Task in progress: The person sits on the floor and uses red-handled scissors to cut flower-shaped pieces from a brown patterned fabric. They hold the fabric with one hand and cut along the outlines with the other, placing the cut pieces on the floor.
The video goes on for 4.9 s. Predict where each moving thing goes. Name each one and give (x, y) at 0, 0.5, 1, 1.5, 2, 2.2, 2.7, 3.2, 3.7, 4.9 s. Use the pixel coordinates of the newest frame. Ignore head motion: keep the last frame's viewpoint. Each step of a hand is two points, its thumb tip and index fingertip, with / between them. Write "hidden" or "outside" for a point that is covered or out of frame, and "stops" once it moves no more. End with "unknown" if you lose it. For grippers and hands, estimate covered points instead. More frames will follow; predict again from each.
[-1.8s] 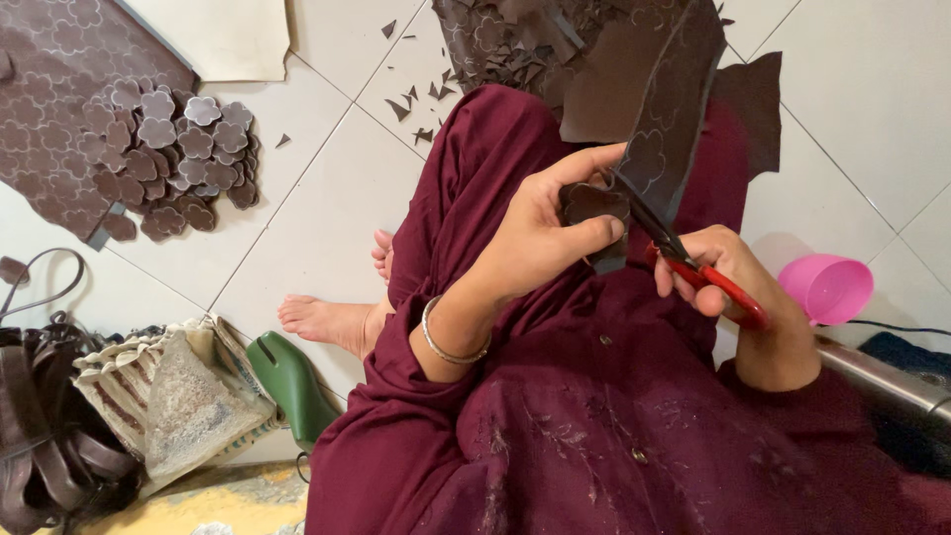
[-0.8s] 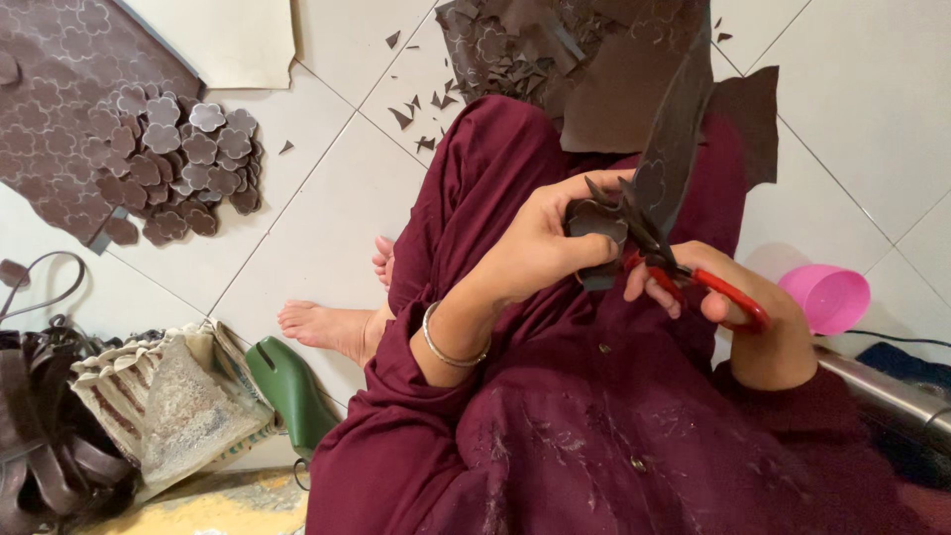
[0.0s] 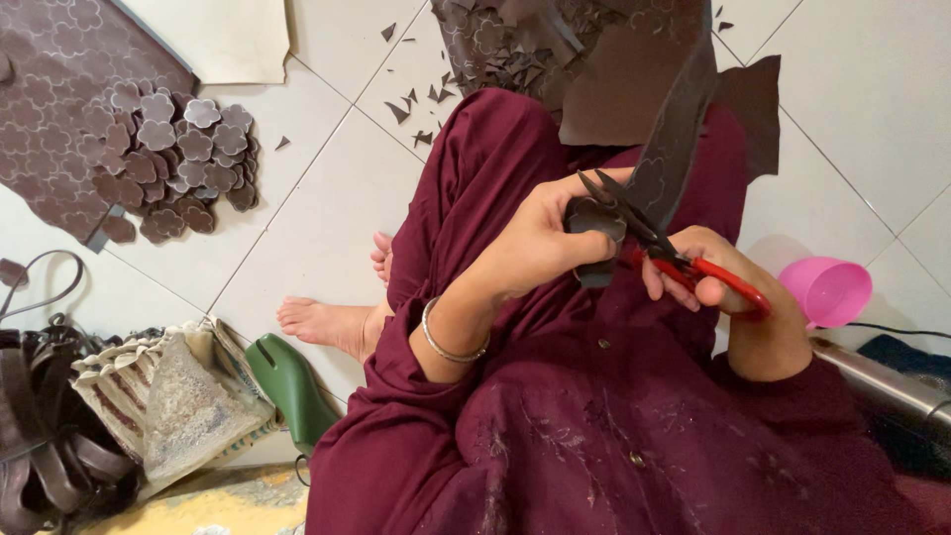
red-handled scissors: (661, 250) (676, 210) (644, 234) (641, 244) (651, 250) (652, 255) (662, 250) (660, 250) (681, 255) (669, 258)
small brown flower cutout: (591, 226) (588, 167) (608, 191) (605, 201) (607, 205) (606, 208) (603, 209) (601, 208) (623, 207) (620, 205)
left hand: (608, 244)/(641, 178) (593, 177)/(590, 133) (615, 193)/(593, 176) (616, 207)/(592, 190) (615, 212)/(595, 189) (616, 216)/(598, 187) (615, 217)/(605, 191) (624, 218)/(597, 177) (644, 219)/(611, 168) (639, 216)/(610, 168)
right hand: (723, 290)/(663, 295) (693, 287)/(630, 221) (654, 311)/(607, 228) (668, 314)/(602, 260) (678, 318)/(625, 276) (682, 319)/(630, 275) (691, 310)/(652, 284) (692, 321)/(640, 274) (720, 312)/(673, 292) (705, 306)/(664, 302)

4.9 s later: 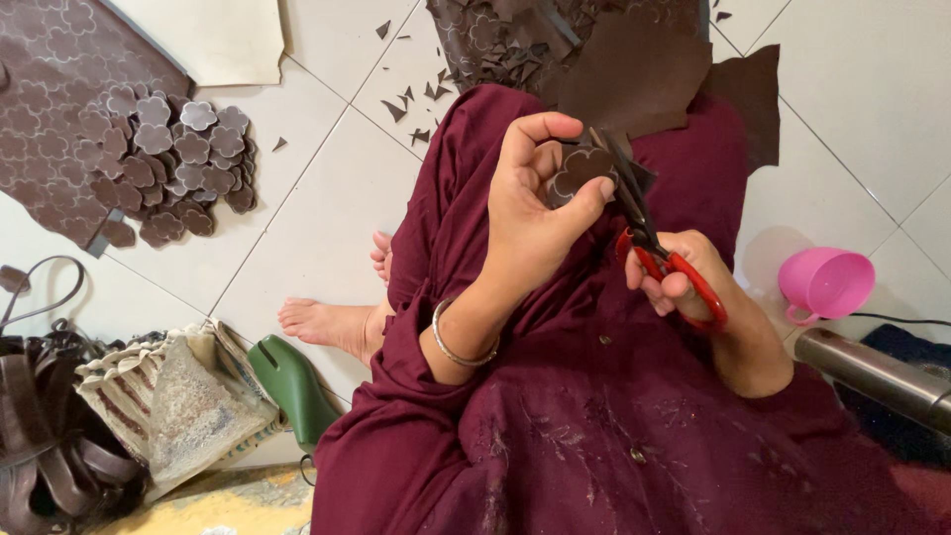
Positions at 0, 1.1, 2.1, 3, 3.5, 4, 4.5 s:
red-handled scissors: (645, 235) (645, 231) (666, 201) (626, 232) (628, 232) (631, 234) (640, 239)
left hand: (607, 183)/(574, 129) (605, 175)/(579, 127) (585, 179)/(579, 165) (591, 179)/(577, 184) (598, 187)/(584, 193) (597, 194)/(587, 199) (597, 196)/(585, 195)
right hand: (681, 284)/(642, 284) (679, 275)/(638, 283) (630, 247)/(606, 217) (654, 326)/(586, 238) (653, 314)/(584, 230) (677, 318)/(597, 244) (670, 313)/(629, 280)

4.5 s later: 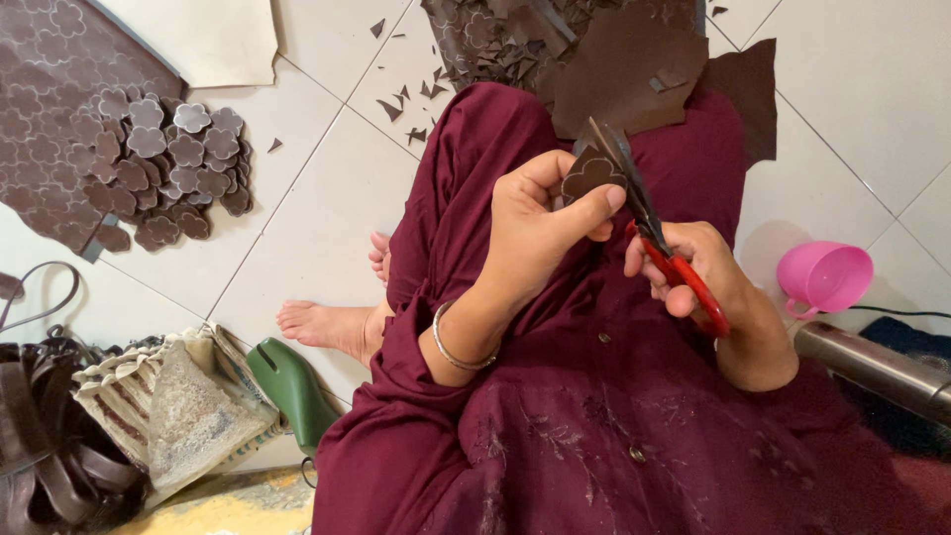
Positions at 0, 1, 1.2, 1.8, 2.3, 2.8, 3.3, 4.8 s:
red-handled scissors: (651, 232) (656, 238) (660, 236) (651, 239) (659, 242) (663, 244) (650, 244) (716, 188)
small brown flower cutout: (593, 178) (600, 208) (596, 199) (599, 198) (595, 197) (594, 193) (597, 192) (634, 216)
left hand: (612, 190)/(600, 190) (611, 214)/(614, 213) (616, 207)/(612, 204) (621, 210)/(617, 209) (616, 213)/(612, 209) (615, 206)/(604, 208) (617, 205)/(606, 210) (634, 231)/(607, 223)
right hand: (683, 301)/(639, 272) (701, 320)/(628, 260) (701, 313)/(638, 264) (686, 313)/(624, 261) (698, 314)/(655, 277) (694, 318)/(661, 280) (692, 316)/(634, 282) (674, 246)/(667, 216)

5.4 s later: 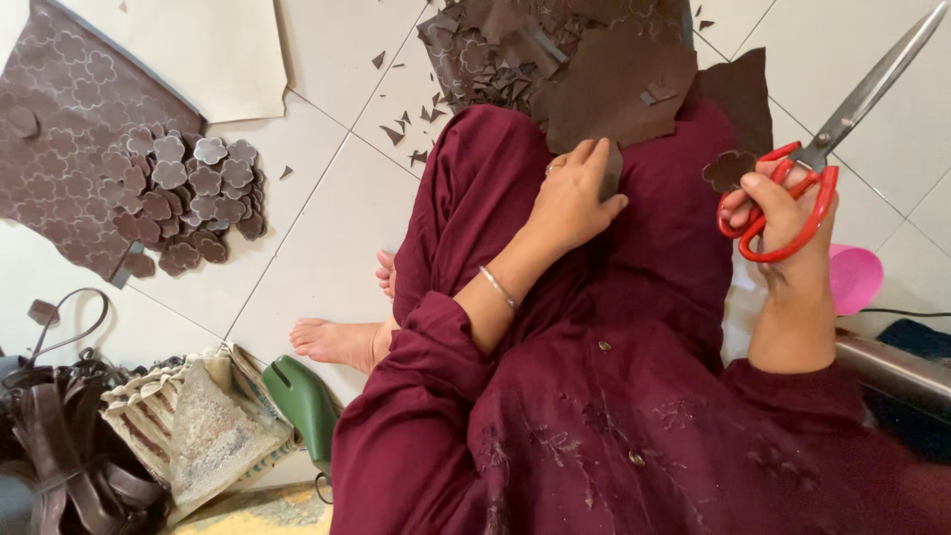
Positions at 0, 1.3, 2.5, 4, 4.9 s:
red-handled scissors: (811, 156) (779, 140) (795, 155) (666, 230) (664, 228)
brown fabric strip with flower outlines: (608, 166) (639, 137) (718, 153) (597, 106) (614, 112)
small brown flower cutout: (730, 171) (142, 134) stops
left hand: (626, 199)/(606, 131) (623, 212)/(628, 128) (672, 210)/(680, 208) (634, 188)/(621, 164) (634, 201)/(628, 155)
right hand: (760, 176)/(755, 171) (735, 171)/(722, 172) (737, 184)/(757, 182) (686, 282)/(654, 272) (682, 276)/(646, 268)

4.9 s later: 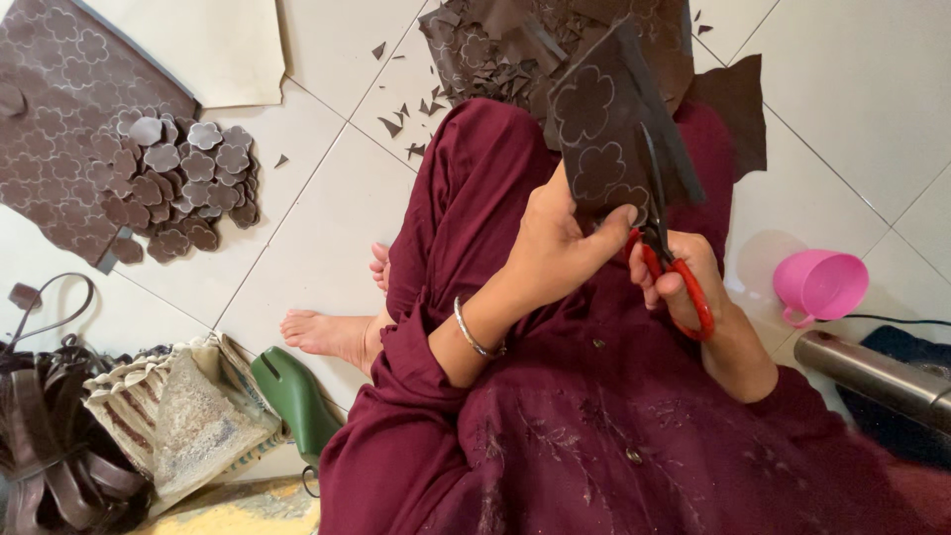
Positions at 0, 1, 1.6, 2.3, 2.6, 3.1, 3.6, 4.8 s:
red-handled scissors: (655, 238) (678, 237) (686, 225) (689, 213) (688, 209) (687, 229) (654, 241) (660, 241)
brown fabric strip with flower outlines: (609, 131) (651, 176) (657, 181) (649, 190) (588, 150) (611, 164) (637, 176) (639, 171)
left hand: (627, 213)/(622, 169) (638, 250)/(631, 134) (643, 256)/(652, 142) (636, 258)/(643, 154) (589, 219)/(611, 157) (563, 213)/(596, 187) (616, 206)/(604, 205) (623, 199)/(613, 209)
right hand: (672, 285)/(638, 275) (712, 276)/(643, 265) (726, 262)/(656, 263) (710, 257)/(665, 249) (665, 242)/(652, 230) (688, 300)/(652, 229) (675, 310)/(621, 251) (690, 294)/(644, 280)

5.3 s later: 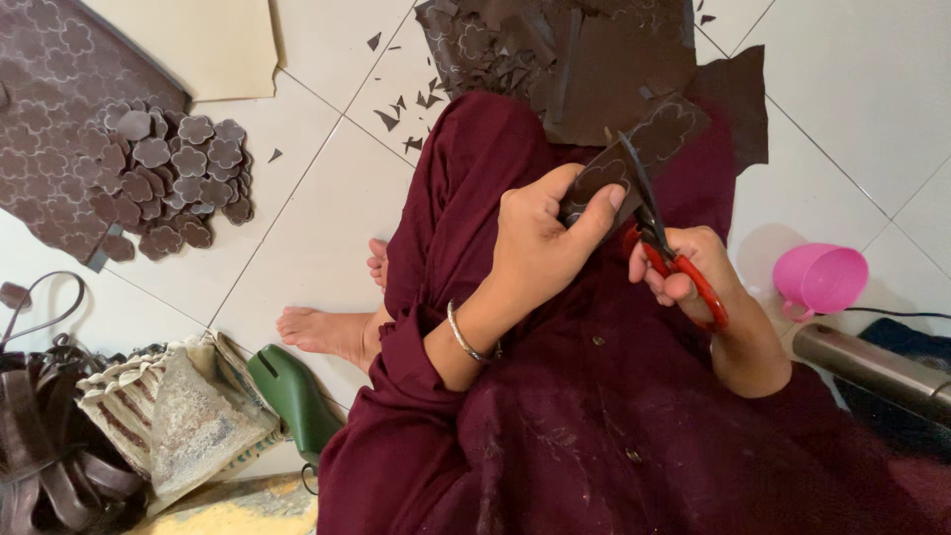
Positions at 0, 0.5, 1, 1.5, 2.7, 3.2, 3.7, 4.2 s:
brown fabric strip with flower outlines: (633, 158) (627, 157) (637, 189) (634, 191) (642, 175) (645, 176) stops
left hand: (616, 191)/(609, 198) (614, 189)/(606, 197) (630, 217)/(625, 218) (629, 218)/(623, 214) (625, 206)/(597, 152) (631, 209)/(599, 151) (633, 209)/(601, 148) (630, 213)/(601, 143)
right hand: (678, 285)/(644, 278) (684, 284)/(651, 279) (725, 293)/(636, 280) (680, 277)/(656, 286) (689, 310)/(610, 257) (697, 305)/(638, 282) (695, 305)/(645, 286) (696, 299)/(658, 287)

